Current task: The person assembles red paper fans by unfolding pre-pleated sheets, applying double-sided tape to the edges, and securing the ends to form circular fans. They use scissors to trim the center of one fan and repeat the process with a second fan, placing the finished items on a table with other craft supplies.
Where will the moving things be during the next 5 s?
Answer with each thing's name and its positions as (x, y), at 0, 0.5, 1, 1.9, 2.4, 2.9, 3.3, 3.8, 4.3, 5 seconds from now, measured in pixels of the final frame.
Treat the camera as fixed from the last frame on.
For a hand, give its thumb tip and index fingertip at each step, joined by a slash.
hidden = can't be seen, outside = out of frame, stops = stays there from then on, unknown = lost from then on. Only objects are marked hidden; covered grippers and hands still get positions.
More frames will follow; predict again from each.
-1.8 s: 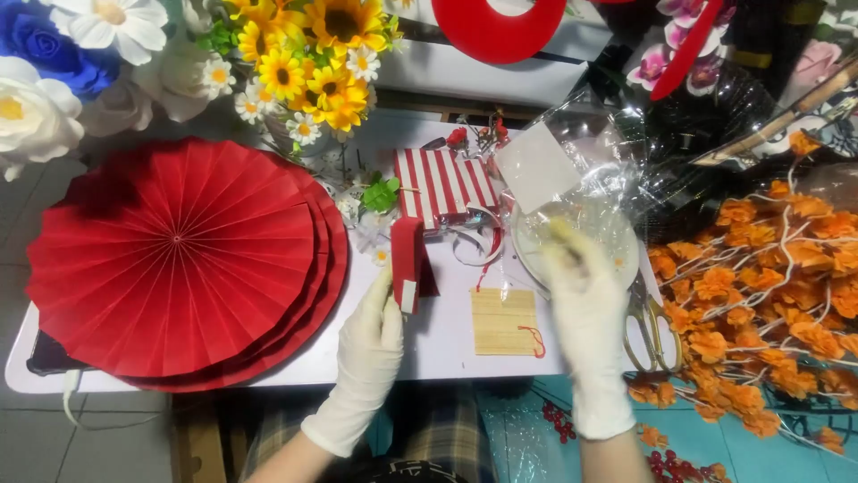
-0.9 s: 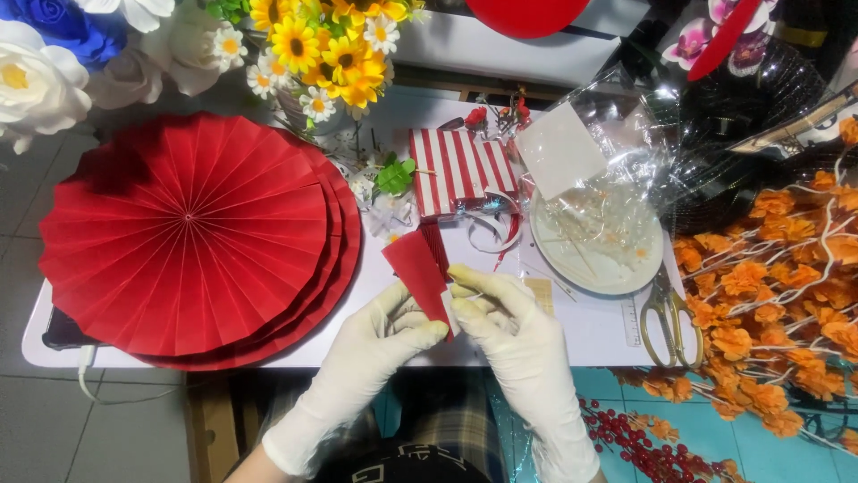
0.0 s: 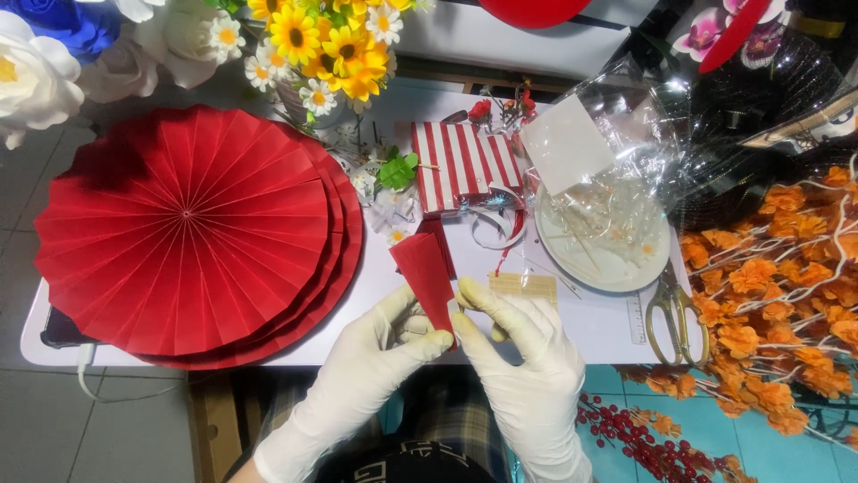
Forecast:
red pleated paper fan: (428, 282) (436, 287) (423, 302) (434, 335) (432, 330) (434, 318) (431, 311) (475, 331) (477, 257) (517, 255)
left hand: (449, 337)/(447, 277) (445, 342)/(453, 289) (444, 328)/(442, 285) (455, 350)/(455, 300) (463, 355)/(459, 307) (461, 350)/(457, 301) (453, 336)/(454, 295) (464, 362)/(455, 308) (417, 323)/(384, 244) (426, 304)/(351, 239)
right hand: (458, 317)/(468, 282) (463, 316)/(472, 278) (476, 314)/(504, 271) (466, 330)/(490, 294) (476, 326)/(508, 313) (479, 330)/(520, 317) (491, 320)/(526, 309) (449, 369)/(483, 278) (568, 301)/(557, 272) (547, 297)/(546, 283)

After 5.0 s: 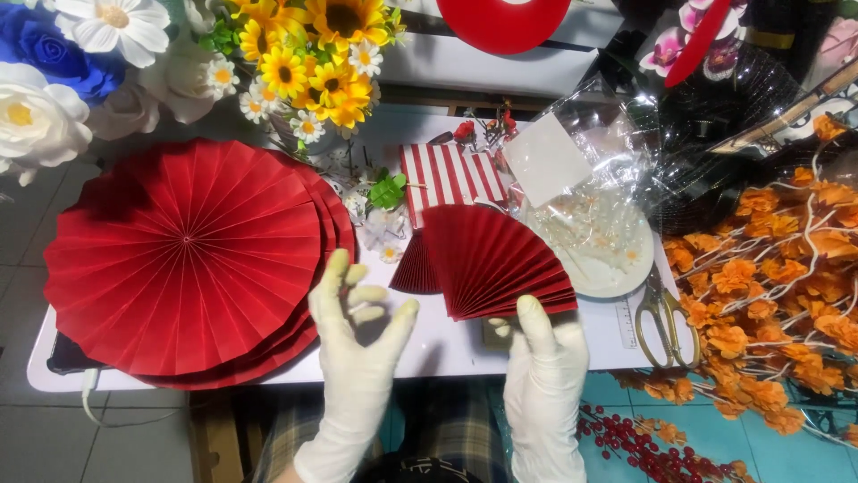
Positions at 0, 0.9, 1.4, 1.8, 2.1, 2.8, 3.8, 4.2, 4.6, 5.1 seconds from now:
red pleated paper fan: (493, 263) (454, 345) (431, 319) (398, 330) (391, 331) (404, 335) (399, 323) (403, 324) (400, 317) (400, 316)
white tape backing strip: hidden (430, 333) (435, 309) (401, 321) (395, 321) (410, 327) (403, 313) (408, 315) (405, 308) (406, 307)
left hand: (409, 312)/(338, 256) (451, 353)/(437, 302) (430, 321)/(428, 278) (402, 332)/(421, 309) (396, 332)/(411, 292) (409, 341)/(427, 300) (411, 329)/(419, 300) (412, 330)/(427, 296) (412, 324)/(424, 290) (413, 325)/(423, 289)
right hand: (522, 300)/(523, 288) (428, 392)/(490, 277) (448, 351)/(433, 308) (481, 349)/(487, 338) (448, 388)/(461, 354) (466, 393)/(473, 347) (458, 355)/(466, 347) (464, 361)/(493, 331) (463, 364)/(484, 337) (459, 355)/(469, 341)

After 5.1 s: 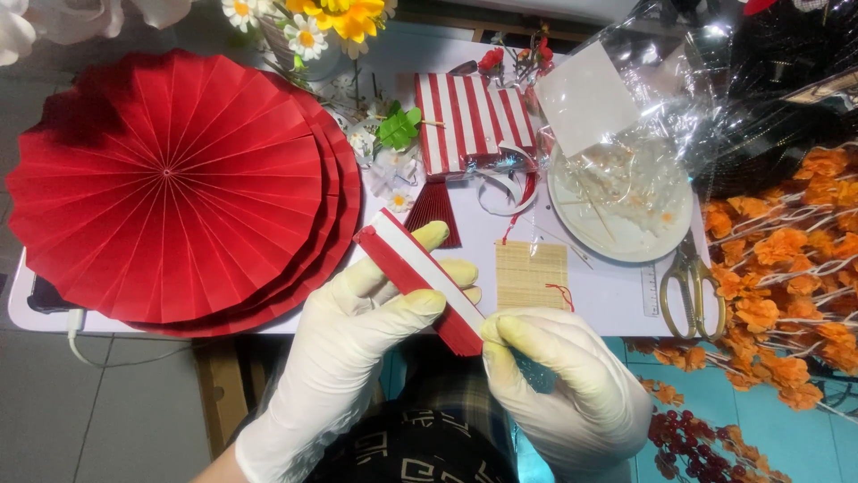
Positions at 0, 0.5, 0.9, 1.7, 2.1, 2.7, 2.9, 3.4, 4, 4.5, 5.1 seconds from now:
red pleated paper fan: (421, 283) (424, 286) (421, 283) (432, 271) (438, 272) (440, 270) (436, 270) (432, 265) (440, 270) (453, 287) (461, 330)
white tape backing strip: (428, 272) (432, 275) (429, 272) (443, 263) (449, 263) (450, 264) (447, 264) (443, 260) (451, 262) (463, 276) (579, 281)
left hand: (438, 296)/(449, 251) (444, 298)/(457, 259) (440, 293)/(451, 250) (467, 345)/(458, 234) (475, 350)/(464, 233) (472, 344)/(463, 227) (470, 346)/(462, 230) (466, 340)/(455, 227) (473, 341)/(463, 229) (475, 351)/(481, 252) (417, 354)/(451, 318)
right hand: (487, 331)/(503, 318) (491, 331)/(506, 324) (491, 338)/(516, 303) (482, 332)/(515, 294) (490, 335)/(518, 296) (496, 333)/(502, 317) (486, 331)/(496, 317) (495, 320)/(488, 313) (494, 324)/(486, 321) (519, 336)/(509, 330) (641, 251)/(648, 263)

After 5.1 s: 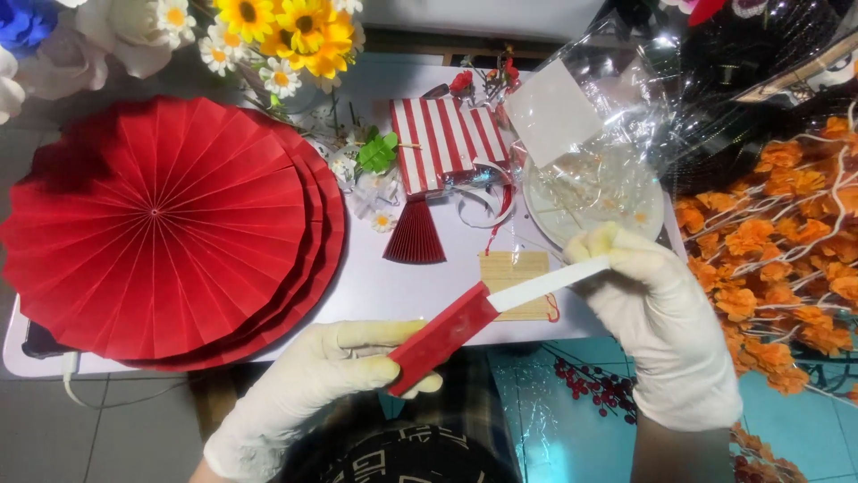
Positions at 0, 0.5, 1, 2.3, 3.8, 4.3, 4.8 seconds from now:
red pleated paper fan: (440, 338) (454, 340) (401, 341) (463, 300) (440, 325) (451, 306) (405, 290)
white tape backing strip: (547, 283) (564, 272) (574, 225) hidden (507, 269) stops
left hand: (397, 363)/(431, 328) (413, 357)/(443, 332) (380, 352)/(413, 342) (434, 346)/(405, 264) (375, 289)/(386, 251) (354, 278)/(350, 238) (336, 266)/(333, 233)
right hand: (601, 251)/(607, 261) (622, 239)/(636, 248) (605, 241)/(611, 245) (450, 322)/(457, 278) (475, 366)/(469, 333) (530, 318)/(525, 279) (488, 351)/(514, 253)

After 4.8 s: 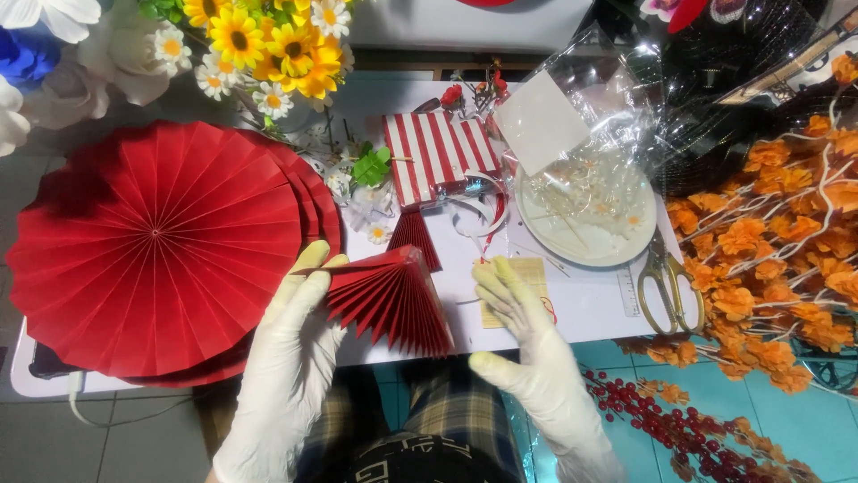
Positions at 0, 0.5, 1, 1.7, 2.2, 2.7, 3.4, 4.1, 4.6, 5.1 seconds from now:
red pleated paper fan: (394, 299) (400, 305) (411, 310) (434, 310) (445, 316) (432, 287) (428, 300) (414, 378) (404, 389) (414, 385)
left hand: (325, 278)/(323, 247) (317, 284)/(314, 248) (318, 308)/(305, 256) (323, 321)/(292, 250) (309, 298)/(283, 237) (314, 267)/(299, 192) (341, 259)/(358, 234) (372, 313)/(392, 273) (397, 318)/(410, 303) (399, 309)/(409, 292)
right hand: (473, 356)/(500, 259) (476, 327)/(484, 275) (511, 318)/(531, 273) (555, 307)/(599, 231) (582, 304)/(574, 246) (528, 296)/(552, 232) (494, 309)/(513, 265) (512, 392)/(448, 343) (478, 401)/(434, 369) (487, 400)/(447, 336)

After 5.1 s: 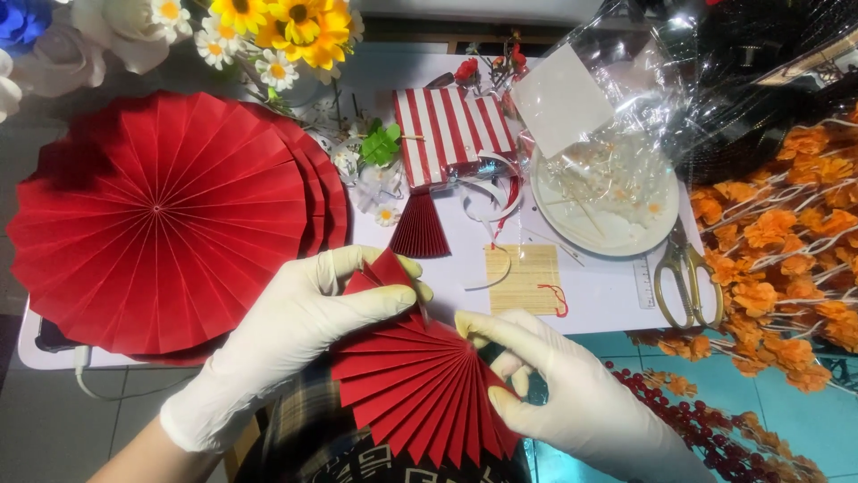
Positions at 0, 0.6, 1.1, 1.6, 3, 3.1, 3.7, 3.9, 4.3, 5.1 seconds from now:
red pleated paper fan: (422, 372) (415, 364) (415, 360) (408, 290) (465, 283) (468, 287) (488, 265) (496, 269) (532, 269) (507, 302)
left hand: (409, 293)/(420, 275) (394, 288)/(407, 265) (363, 294)/(376, 227) (400, 345)/(411, 284) (406, 329)/(431, 294) (406, 330)/(432, 296) (425, 327)/(362, 262) (431, 323)/(415, 288) (466, 342)/(453, 321) (453, 337)/(450, 321)
right hand: (498, 389)/(458, 322) (482, 380)/(486, 248) (505, 372)/(489, 270) (453, 333)/(502, 255) (562, 262)/(555, 214) (549, 262)/(554, 211) (561, 254)/(574, 230) (572, 261)/(586, 235) (599, 277)/(703, 243) (561, 340)/(575, 290)

